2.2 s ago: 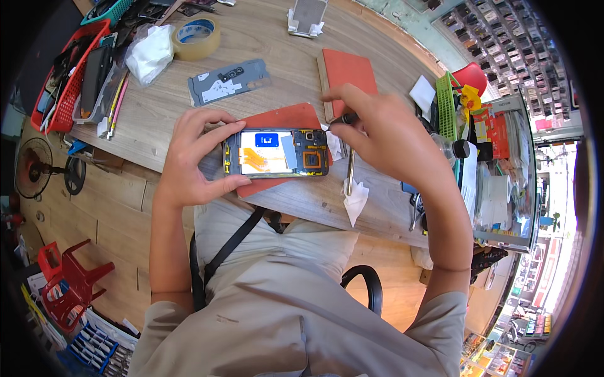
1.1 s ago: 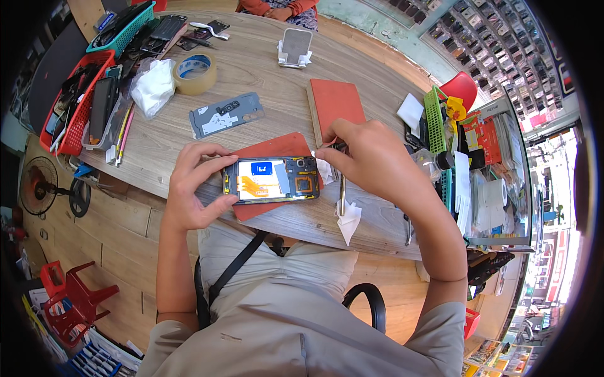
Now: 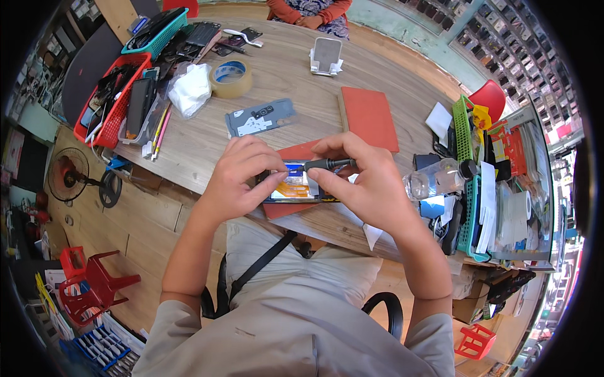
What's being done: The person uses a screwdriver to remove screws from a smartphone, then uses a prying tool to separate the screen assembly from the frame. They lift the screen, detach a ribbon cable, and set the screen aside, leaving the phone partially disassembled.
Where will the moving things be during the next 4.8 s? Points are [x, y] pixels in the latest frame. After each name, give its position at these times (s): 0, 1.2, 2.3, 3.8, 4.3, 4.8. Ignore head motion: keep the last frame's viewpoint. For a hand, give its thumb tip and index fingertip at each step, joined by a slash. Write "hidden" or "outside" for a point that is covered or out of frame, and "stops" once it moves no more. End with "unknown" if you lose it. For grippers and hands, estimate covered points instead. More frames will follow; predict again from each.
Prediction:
smartphone with back cover removed: [297, 184] [297, 184] [307, 182] [308, 182] [308, 188] [309, 190]
small dark-handled screwdriver: [324, 165] [365, 170] [349, 155] [346, 163] [353, 163] [367, 164]
left hand: [280, 177]/[279, 173] [238, 126]/[237, 121] [301, 219]/[312, 194] [308, 168]/[312, 156] [330, 172]/[331, 163] [329, 169]/[329, 163]
right hand: [313, 172]/[321, 151] [355, 174]/[363, 164] [345, 161]/[351, 155] [344, 167]/[343, 151] [355, 168]/[349, 154] [366, 171]/[367, 154]

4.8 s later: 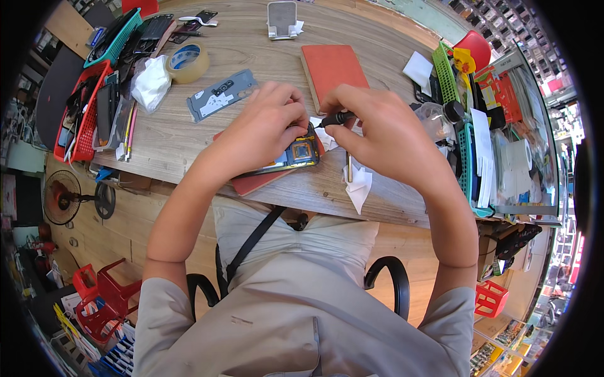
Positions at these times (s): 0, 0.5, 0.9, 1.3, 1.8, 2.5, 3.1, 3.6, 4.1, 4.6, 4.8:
smartphone with back cover removed: [280, 158] [285, 159] [269, 153] stops
small dark-handled screwdriver: [335, 120] [339, 127] [312, 120] [305, 116] [290, 109] [296, 109] [283, 115] [289, 114] [294, 111] [300, 114] [302, 116]
left hand: [299, 132]/[298, 126] [296, 132]/[304, 121] [218, 94]/[216, 89] [212, 100]/[210, 96] [206, 97]/[206, 94] [201, 88]/[194, 92] [199, 87]/[194, 93] [202, 89]/[195, 95] [274, 131]/[270, 115] [302, 129]/[303, 115] [300, 128]/[301, 118]
right hand: [335, 127]/[334, 109] [338, 135]/[338, 118] [310, 128]/[313, 113] [303, 124]/[304, 113] [297, 113]/[297, 109] [301, 116]/[298, 112] [279, 123]/[274, 104] [287, 125]/[281, 104] [300, 124]/[292, 103] [297, 125]/[300, 108] [299, 127]/[303, 112]

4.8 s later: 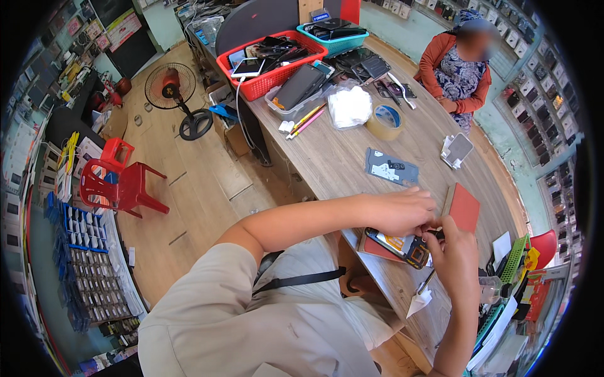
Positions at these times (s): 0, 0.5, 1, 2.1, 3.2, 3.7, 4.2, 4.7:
smartphone with back cover removed: [397, 244] [397, 244] [397, 244] [397, 244] [383, 232] [398, 235] stops
small dark-handled screwdriver: [436, 234] [434, 231] [426, 231] [438, 295] [435, 292] [439, 291] stops
left hand: [419, 236]/[424, 230] [414, 230]/[422, 223] [410, 227]/[418, 223] [407, 202]/[411, 198] [372, 210]/[370, 187] [360, 343]/[388, 336] [339, 357]/[356, 359] [330, 354]/[342, 355]
right hand: [427, 238]/[437, 231] [427, 231]/[435, 224] [425, 232]/[430, 217] [432, 295]/[441, 293] [429, 288]/[441, 288] [319, 304]/[323, 302] [283, 297]/[292, 295] [279, 293]/[288, 290]

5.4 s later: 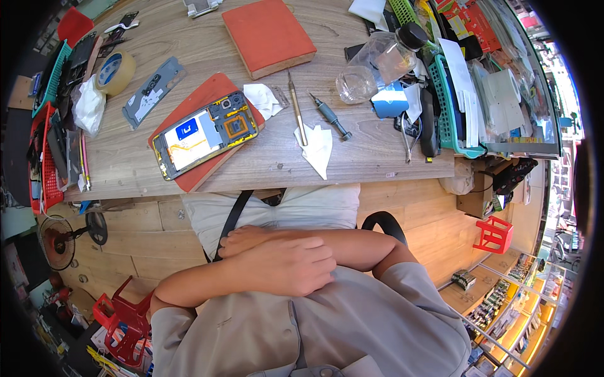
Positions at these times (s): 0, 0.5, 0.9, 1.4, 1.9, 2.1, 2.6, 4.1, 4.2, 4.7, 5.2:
smartphone with back cover removed: [206, 135] [206, 135] [206, 135] [212, 133] [162, 150] [185, 165] [193, 181] [223, 187] [232, 186] [250, 180] [233, 166]
thin metal razor blade: [280, 96] [280, 96] [280, 96] [280, 96] [280, 96] [280, 96] [280, 96] [303, 76] [315, 72] [265, 165] [244, 179]
left hand: [319, 275]/[330, 266] [320, 273]/[323, 262] [256, 239]/[244, 235] [221, 169]/[193, 109] [141, 198]/[172, 128] [136, 182]/[201, 134] [152, 183]/[201, 146] [216, 198]/[198, 148] [222, 195]/[202, 148] [247, 194]/[216, 145] [241, 198]/[198, 155]
right hand: [233, 264]/[239, 253] [230, 267]/[236, 254] [227, 274]/[234, 261] [241, 266]/[245, 250] [257, 240]/[257, 231] [262, 221]/[264, 214] [267, 196]/[271, 190] [311, 81]/[313, 74] [319, 81]/[318, 70] [280, 183]/[250, 168] [259, 215]/[231, 177]

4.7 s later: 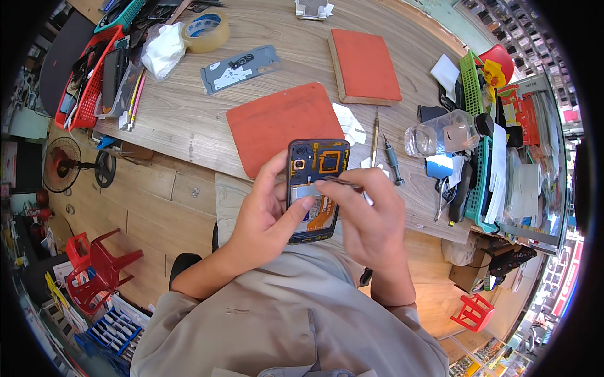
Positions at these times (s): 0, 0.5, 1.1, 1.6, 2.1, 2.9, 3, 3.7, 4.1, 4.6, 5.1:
smartphone with back cover removed: [314, 189] [309, 171] [311, 170] [305, 169] [278, 177] [291, 185] [291, 185] [312, 185] [314, 156] [305, 158] [303, 157]
thin metal razor blade: [345, 183] [327, 189] [334, 174] [335, 175] [381, 170] [384, 154] [385, 153] [388, 133] stops
left hand: [308, 201]/[294, 146] [302, 203]/[281, 148] [306, 210]/[286, 157] [300, 207]/[281, 153] [279, 178]/[264, 136] [289, 194]/[270, 141] [290, 194]/[271, 141] [307, 210]/[314, 195] [265, 161]/[257, 111] [318, 140]/[297, 93] [317, 141]/[292, 90]
right hand: [341, 202]/[326, 180] [315, 224]/[308, 181] [318, 216]/[315, 185] [307, 216]/[313, 178] [363, 194]/[358, 165] [385, 161]/[383, 150] [385, 160]/[383, 149] [349, 175]/[331, 149] [337, 176]/[334, 136] [332, 180]/[334, 141] [331, 186]/[331, 139]

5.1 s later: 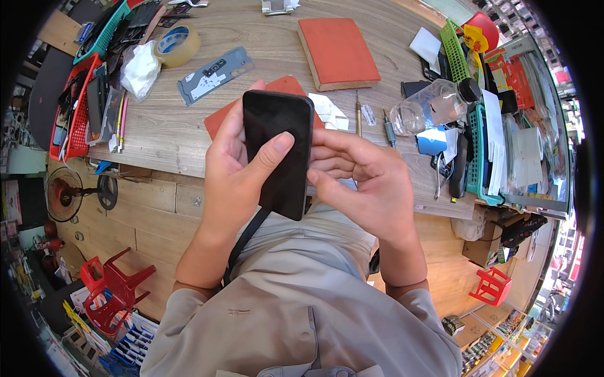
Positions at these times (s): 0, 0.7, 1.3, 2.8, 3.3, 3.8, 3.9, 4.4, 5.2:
smartphone with back cover removed: [279, 153] [280, 155] [284, 166] [268, 159] [266, 154] [255, 145] [244, 137] [238, 117] [250, 117]
left hand: [289, 135]/[262, 88] [290, 140]/[256, 86] [292, 153]/[264, 96] [253, 131]/[249, 98] [254, 128]/[246, 97] [257, 134]/[214, 88] [245, 125]/[200, 85] [211, 90]/[205, 65] [231, 89]/[217, 66]
right hand: [313, 178]/[306, 131] [313, 180]/[308, 133] [313, 183]/[309, 150] [310, 217]/[300, 197] [309, 212]/[302, 195] [308, 188]/[306, 172] [310, 179]/[304, 163] [363, 127]/[374, 118] [375, 119]/[378, 118]

